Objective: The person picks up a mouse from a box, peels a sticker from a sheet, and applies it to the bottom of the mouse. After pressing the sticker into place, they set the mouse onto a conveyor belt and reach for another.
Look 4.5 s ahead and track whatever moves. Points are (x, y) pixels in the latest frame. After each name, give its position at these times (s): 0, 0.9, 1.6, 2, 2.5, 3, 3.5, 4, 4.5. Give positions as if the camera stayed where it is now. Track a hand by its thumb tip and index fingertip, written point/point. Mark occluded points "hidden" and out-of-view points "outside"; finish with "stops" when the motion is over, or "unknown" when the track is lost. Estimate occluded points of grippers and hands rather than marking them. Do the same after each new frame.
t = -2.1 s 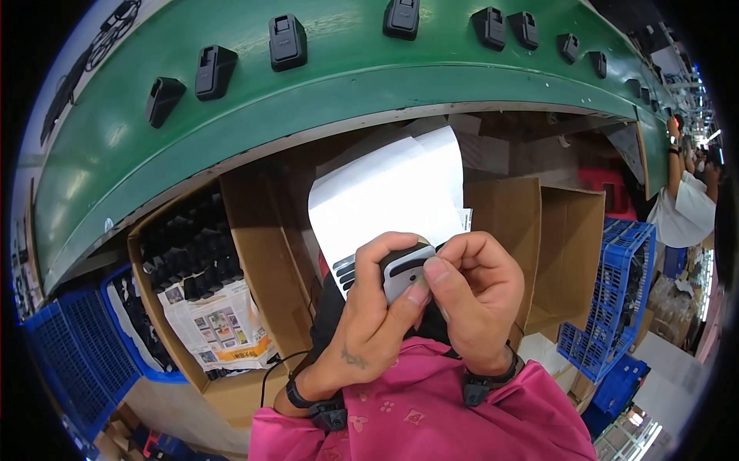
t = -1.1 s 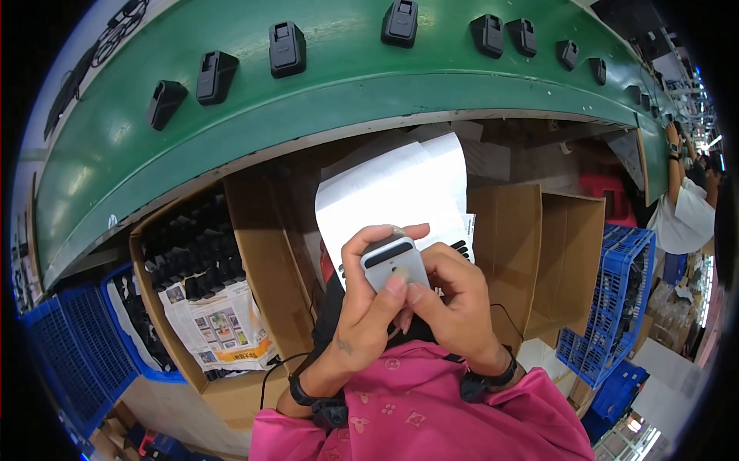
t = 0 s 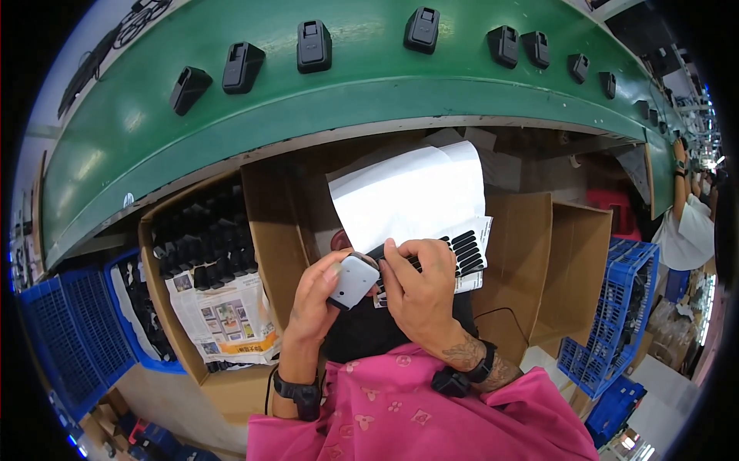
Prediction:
black mouse-like device with gray base: (353, 280) (398, 308) (406, 305) (404, 305) (401, 297) (273, 266) (190, 282) hidden hidden
black mouse-like device with gray base: (189, 90) (189, 90) (189, 90) (189, 90) (189, 90) (189, 90) (189, 90) (189, 90) (128, 117)
black strip sticker: hidden (403, 311) (404, 305) (405, 302) (403, 286) hidden hidden hidden hidden
left hand: (335, 267)/(364, 257) (407, 321)/(395, 265) (424, 319)/(411, 268) (424, 317)/(410, 268) (418, 311)/(403, 262) (266, 261)/(264, 254) (192, 284)/(180, 285) (166, 254)/(157, 250) (133, 106)/(134, 91)
right hand: (390, 265)/(392, 242) (438, 310)/(441, 296) unknown

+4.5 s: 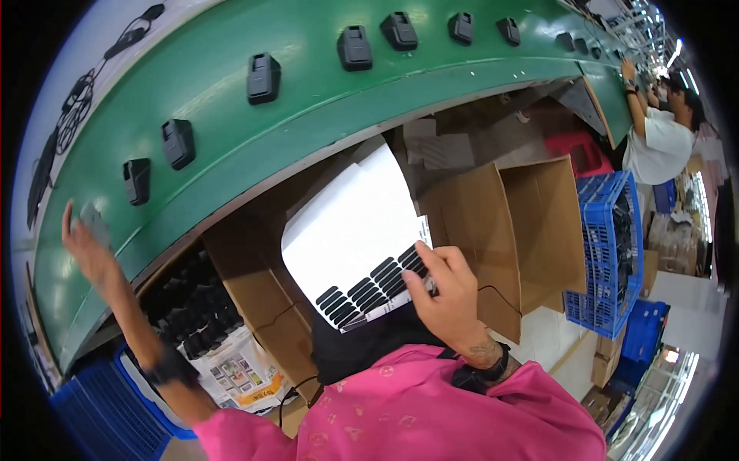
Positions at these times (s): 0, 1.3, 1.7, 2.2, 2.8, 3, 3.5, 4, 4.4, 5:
black mouse-like device with gray base: (94, 224) (364, 300) (381, 305) (380, 305) (378, 305) (363, 307) (378, 314) (317, 298) (332, 305) (337, 298)
black strip sticker: hidden (395, 291) (374, 306) (368, 304) (368, 302) (353, 298) (344, 311) (335, 324) (348, 334) (353, 325)
left hand: (94, 213)/(92, 197) (375, 303)/(350, 263) (392, 320)/(373, 273) (391, 318)/(370, 276) (389, 320)/(366, 278) (371, 315)/(350, 274) (379, 327)/(377, 286) (295, 319)/(317, 264) (266, 319)/(327, 264) (332, 318)/(336, 262)
right hand: (419, 271)/(425, 247) (426, 285)/(428, 279) (406, 302)/(405, 291) (397, 301)/(397, 291) (393, 292)/(398, 283) (402, 273)/(410, 273) (402, 328)/(399, 302) (385, 297)/(382, 273) (381, 297)/(376, 280) (401, 308)/(407, 304)

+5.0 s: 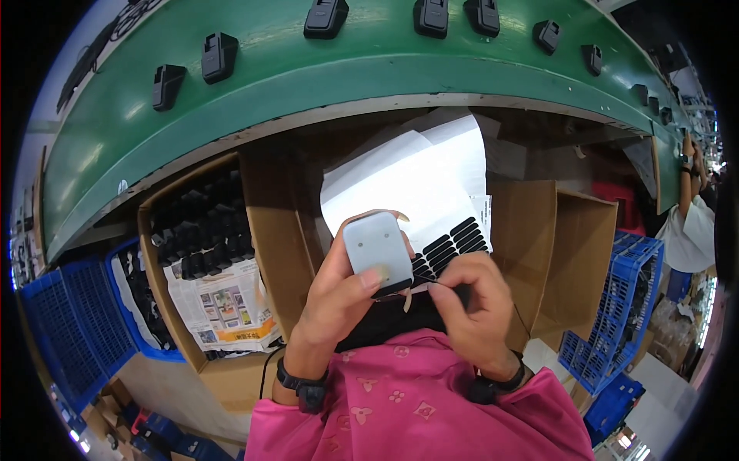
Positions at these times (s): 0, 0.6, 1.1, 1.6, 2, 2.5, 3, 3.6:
black mouse-like device with gray base: (378, 254) (422, 282) (422, 280) (421, 280) (420, 281) (312, 240) (180, 280) hidden
black strip sticker: (427, 279) (431, 284) (427, 279) (425, 276) (425, 279) (300, 216) hidden hidden
left hand: (379, 272)/(390, 213) (432, 316)/(433, 244) (431, 313)/(434, 244) (428, 310)/(429, 245) (428, 314)/(433, 248) (284, 244)/(296, 212) (182, 281)/(173, 276) (146, 238)/(140, 235)
right hand: (442, 285)/(451, 282) (468, 289)/(472, 276) (463, 280)/(465, 270) (458, 276)/(462, 263) (455, 270)/(465, 264) (516, 220)/(525, 236) (527, 210)/(531, 226) (523, 228)/(527, 239)

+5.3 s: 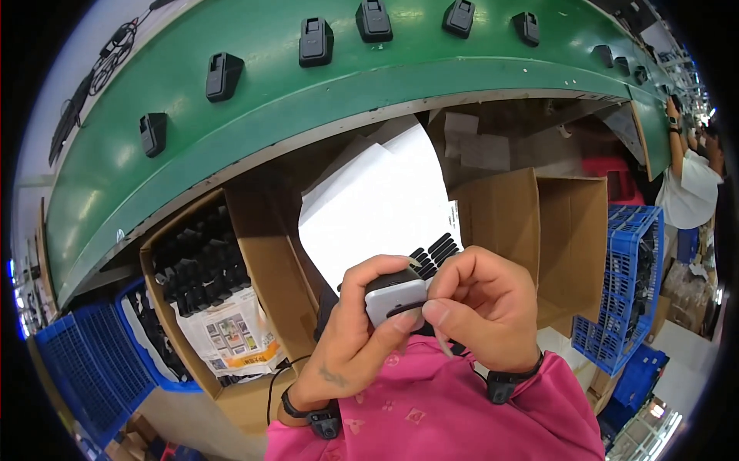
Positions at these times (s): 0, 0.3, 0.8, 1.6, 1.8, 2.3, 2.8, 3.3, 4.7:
black mouse-like device with gray base: (396, 301) (403, 303) (400, 300) (390, 294) (374, 284) (378, 304) (307, 279) (313, 269) (376, 296)
black strip sticker: (405, 308) (399, 303) (393, 299) (386, 288) (365, 273) (341, 291) (321, 306) (327, 293) hidden
left hand: (405, 310)/(391, 257) (415, 318)/(400, 263) (409, 316)/(396, 261) (402, 309)/(387, 260) (385, 292)/(367, 244) (376, 312)/(379, 263) (283, 276)/(310, 241) (284, 264)/(317, 235) (387, 317)/(370, 258)
right hand: (438, 303)/(450, 291) (426, 302)/(438, 295) (420, 298)/(433, 292) (426, 272)/(437, 266) (412, 295)/(418, 285) (408, 296)/(402, 273) (393, 285)/(404, 257) (393, 282)/(399, 271) (395, 300)/(399, 287)

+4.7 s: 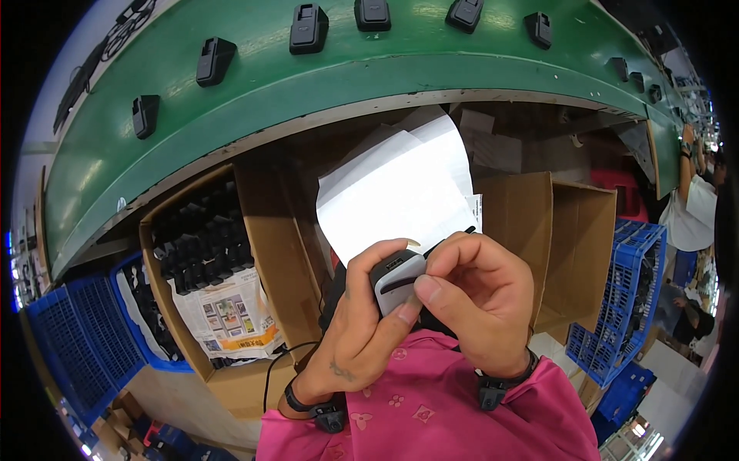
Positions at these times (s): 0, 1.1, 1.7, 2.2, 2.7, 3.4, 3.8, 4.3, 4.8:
black mouse-like device with gray base: (400, 282) (396, 280) (394, 281) (365, 295) (169, 294) hidden hidden hidden hidden
black mouse-like device with gray base: (146, 115) (146, 115) (146, 115) (146, 115) (146, 115) (146, 115) (80, 135) (414, 269) (398, 248)
black strip sticker: (398, 284) hidden (395, 283) (359, 275) hidden hidden hidden hidden hidden
left hand: (412, 305)/(399, 242) (407, 303)/(395, 242) (405, 301)/(393, 245) (347, 296)/(368, 246) (176, 286)/(166, 287) (129, 258)/(122, 257) (116, 129)/(102, 121) (415, 296)/(407, 233) (397, 265)/(391, 211)

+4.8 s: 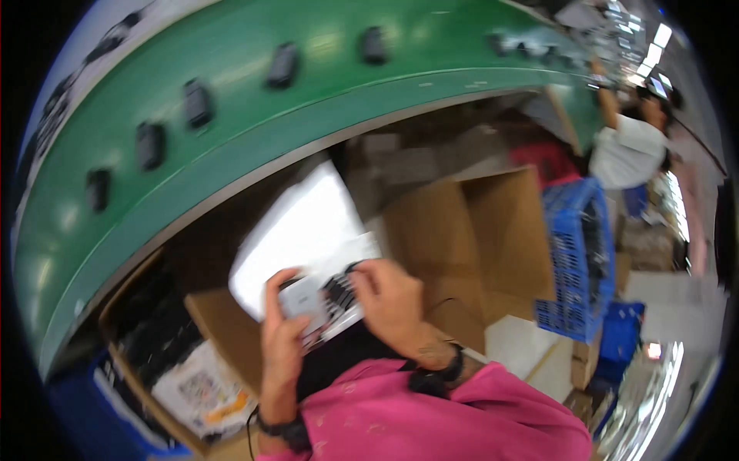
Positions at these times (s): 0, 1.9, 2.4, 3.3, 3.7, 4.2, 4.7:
black mouse-like device with gray base: (303, 302) (321, 326) (318, 327) (304, 321) (326, 362) (269, 357) (285, 344)
black strip sticker: hidden (314, 325) (312, 323) (293, 309) (283, 346) (275, 379) hidden
left hand: (304, 317)/(289, 270) (329, 345)/(312, 294) (329, 347)/(308, 297) (307, 332)/(290, 284) (329, 368)/(322, 325) (248, 345)/(273, 329) (266, 340)/(278, 320)
right hand: (356, 276)/(362, 269) (341, 318)/(348, 317) (335, 317)/(337, 312) (339, 330)/(344, 322) (345, 360)/(337, 339) (301, 329)/(294, 305) (306, 314)/(302, 309)

